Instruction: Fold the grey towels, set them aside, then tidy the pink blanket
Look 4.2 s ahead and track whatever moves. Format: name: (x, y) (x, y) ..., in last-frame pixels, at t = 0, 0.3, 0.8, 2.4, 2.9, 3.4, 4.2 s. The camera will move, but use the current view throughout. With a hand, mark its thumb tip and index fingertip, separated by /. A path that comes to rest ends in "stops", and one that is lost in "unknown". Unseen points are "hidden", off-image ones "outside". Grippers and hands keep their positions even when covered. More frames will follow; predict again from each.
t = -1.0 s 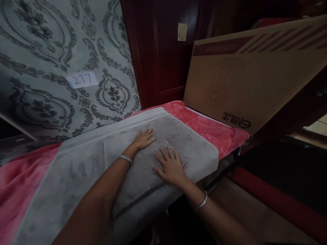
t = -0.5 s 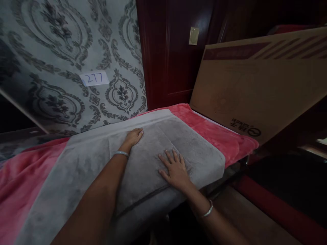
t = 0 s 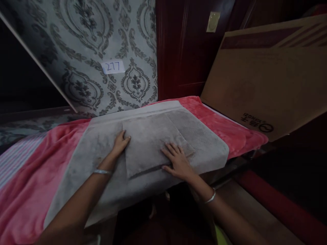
grey plush towel: (153, 143) (155, 145) (154, 142) (146, 152) (232, 166) outside outside
left hand: (130, 135)/(128, 129) (132, 155)/(133, 151) (134, 157)/(137, 151) (128, 144)/(130, 142) unknown
right hand: (163, 165)/(161, 149) (165, 166)/(158, 151) (169, 155)/(156, 147) unknown

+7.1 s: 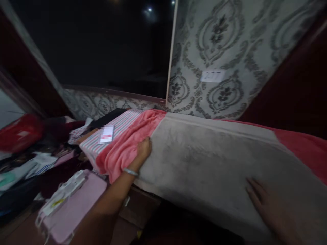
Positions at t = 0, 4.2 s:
left hand: (149, 141)/(149, 140) (141, 148)/(139, 145)

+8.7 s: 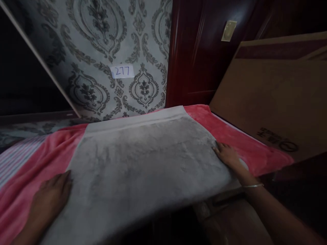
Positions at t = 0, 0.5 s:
grey plush towel with pale border: (146, 163) (154, 164)
left hand: (69, 181)/(69, 175) (44, 214)/(41, 218)
right hand: (213, 146)/(215, 141) (233, 152)/(236, 155)

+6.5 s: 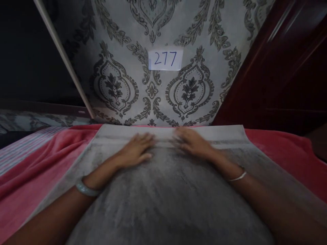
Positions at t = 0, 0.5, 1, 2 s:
grey plush towel with pale border: (171, 191) (171, 191) (171, 191) (171, 207)
left hand: (148, 153)/(154, 141) (120, 141)/(121, 133) (117, 186)/(125, 167) (27, 218)/(22, 216)
right hand: (180, 145)/(176, 133) (230, 146)/(226, 138) (215, 192)/(207, 171) outside

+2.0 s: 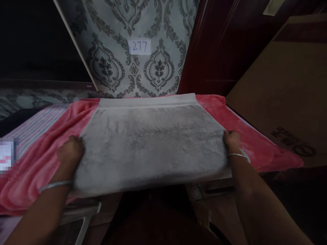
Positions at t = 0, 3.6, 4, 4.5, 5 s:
grey plush towel with pale border: (153, 143) (165, 145) (160, 144) stops
left hand: (81, 138)/(74, 142) (70, 187)/(74, 182) (117, 159)/(113, 147) (110, 137)/(108, 129) (104, 121)/(99, 118)

